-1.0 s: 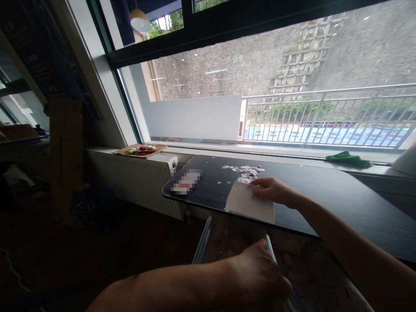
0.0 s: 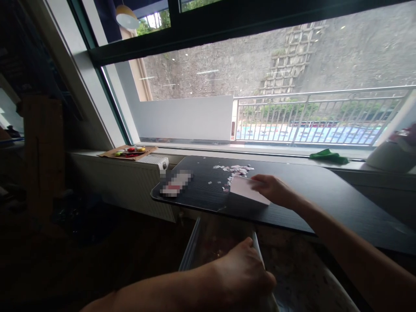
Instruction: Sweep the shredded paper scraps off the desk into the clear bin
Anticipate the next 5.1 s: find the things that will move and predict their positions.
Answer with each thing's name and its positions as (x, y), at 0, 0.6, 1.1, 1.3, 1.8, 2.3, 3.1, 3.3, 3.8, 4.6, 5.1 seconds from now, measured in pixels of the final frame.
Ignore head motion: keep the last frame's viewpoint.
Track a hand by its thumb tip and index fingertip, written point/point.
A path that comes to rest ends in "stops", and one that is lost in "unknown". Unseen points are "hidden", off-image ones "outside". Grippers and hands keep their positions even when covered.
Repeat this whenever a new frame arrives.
white plastic scraper: (248, 190) (249, 190) (254, 198) (252, 200) (249, 201) (281, 195) (280, 197) (280, 198) (277, 198) stops
clear plastic bin: (222, 246) (223, 247) (222, 246) (222, 246) (222, 245) (219, 251) (215, 253) (222, 253) (232, 262) (213, 250) (222, 250)
left hand: (256, 289)/(254, 289) (257, 289)/(253, 289) (256, 287)/(255, 288) (260, 286)/(257, 288) (260, 288)/(257, 287) (256, 291)/(252, 291) (261, 302)/(249, 296) (267, 296)/(259, 292) (273, 302)/(269, 311) (244, 280)/(245, 285) (250, 282)/(254, 286)
right hand: (247, 185)/(247, 182) (247, 184)/(246, 183) (252, 187)/(251, 186) (249, 191)/(248, 190) (245, 192)/(244, 193) (280, 185)/(280, 183) (283, 198)/(277, 193) (281, 199)/(279, 193) (276, 198)/(275, 190) (277, 199)/(278, 192) (282, 198)/(279, 195)

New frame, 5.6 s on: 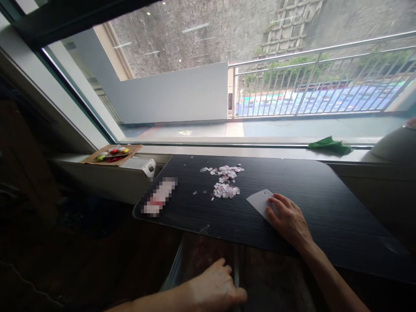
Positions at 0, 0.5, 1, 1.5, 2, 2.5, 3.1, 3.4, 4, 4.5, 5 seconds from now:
white plastic scraper: (264, 205) (264, 205) (264, 205) (265, 206) (270, 215) (240, 207) (235, 225) (227, 220) (236, 222) (248, 229) (246, 227)
left hand: (232, 299)/(233, 301) (229, 300)/(245, 287) (209, 221)/(212, 224) (207, 206)/(212, 206) (199, 206)/(204, 204) (196, 205)/(202, 204) stops
right hand: (269, 206)/(267, 199) (269, 205)/(267, 199) (270, 206)/(268, 200) (271, 206)/(268, 200) (265, 214)/(271, 201) (241, 200)/(233, 199) (241, 220)/(228, 228) (226, 226)/(219, 234) (236, 235)/(229, 240) (253, 250)/(241, 249) (257, 231)/(244, 231)

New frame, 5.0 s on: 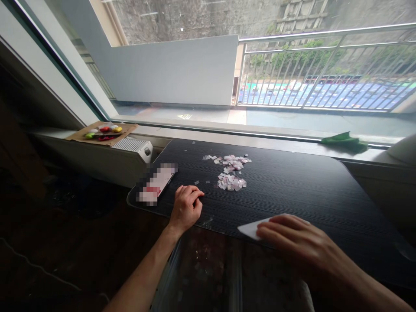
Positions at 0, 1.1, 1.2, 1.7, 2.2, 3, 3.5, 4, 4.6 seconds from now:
white plastic scraper: (261, 229) (239, 194) (244, 192) (250, 198) (260, 207) (272, 231) (248, 206) (245, 200) (250, 203)
left hand: (196, 198)/(204, 196) (196, 198)/(204, 196) (196, 198)/(204, 196) (196, 198)/(204, 196) (198, 198)/(204, 198) (200, 200)/(206, 199) (203, 204)/(209, 203) stops
right hand: (277, 236)/(257, 232) (242, 187)/(229, 188) (247, 188)/(234, 188) (262, 202)/(242, 197) (278, 210)/(259, 210) (295, 234)/(267, 228) (254, 204)/(238, 194) (251, 199)/(237, 188) (255, 199)/(247, 193)

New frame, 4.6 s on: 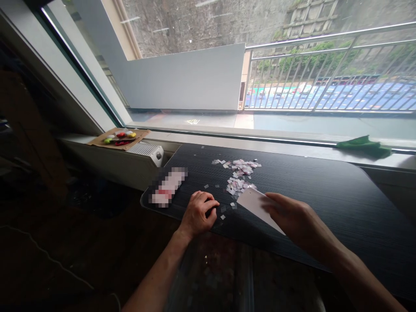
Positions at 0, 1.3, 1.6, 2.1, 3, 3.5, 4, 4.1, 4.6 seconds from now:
white plastic scraper: (261, 209) (267, 224) (278, 221) (278, 225) (264, 224) (295, 242) (316, 262) (314, 250) (316, 262)
left hand: (214, 208)/(219, 206) (214, 208)/(220, 207) (213, 208)/(219, 206) (213, 208)/(219, 206) (212, 207)/(218, 206) (228, 220)/(235, 221) (255, 241)/(262, 239) (257, 241)/(262, 238) (262, 259)/(272, 256)
right hand: (267, 205)/(258, 199) (275, 215)/(261, 208) (285, 216)/(271, 207) (286, 219)/(273, 211) (278, 220)/(261, 222) (309, 239)/(293, 242) (341, 266)/(315, 262) (335, 254)/(311, 250) (338, 263)/(314, 260)

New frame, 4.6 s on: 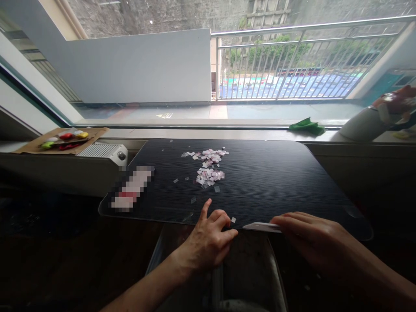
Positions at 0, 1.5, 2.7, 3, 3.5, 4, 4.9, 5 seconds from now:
white plastic scraper: (266, 228) (240, 191) (211, 204) (208, 218) (230, 190) (234, 186) (234, 202) (229, 210)
left hand: (228, 237)/(237, 232) (176, 197)/(180, 196) stops
right hand: (281, 224)/(265, 226) (239, 186)/(237, 178) (210, 195)/(207, 195) (209, 211)/(199, 209) (234, 187)/(229, 178) (235, 180)/(232, 173) (236, 191)/(230, 187) (228, 198)/(222, 195)

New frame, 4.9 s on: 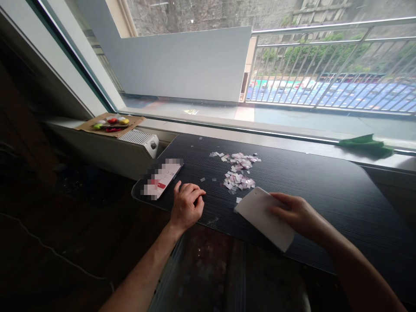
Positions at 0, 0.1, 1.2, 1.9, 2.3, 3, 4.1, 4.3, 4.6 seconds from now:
white plastic scraper: (265, 218) (258, 224) (259, 204) (282, 222) (285, 228) (254, 194) (253, 219) (252, 223) (254, 227)
right hand: (270, 206)/(260, 199) (260, 212)/(250, 205) (261, 198)/(246, 191) (284, 215)/(266, 208) (286, 220)/(268, 216) (263, 192)/(250, 184) (254, 210)/(246, 208) (254, 213)/(245, 210) (253, 216)/(243, 212)

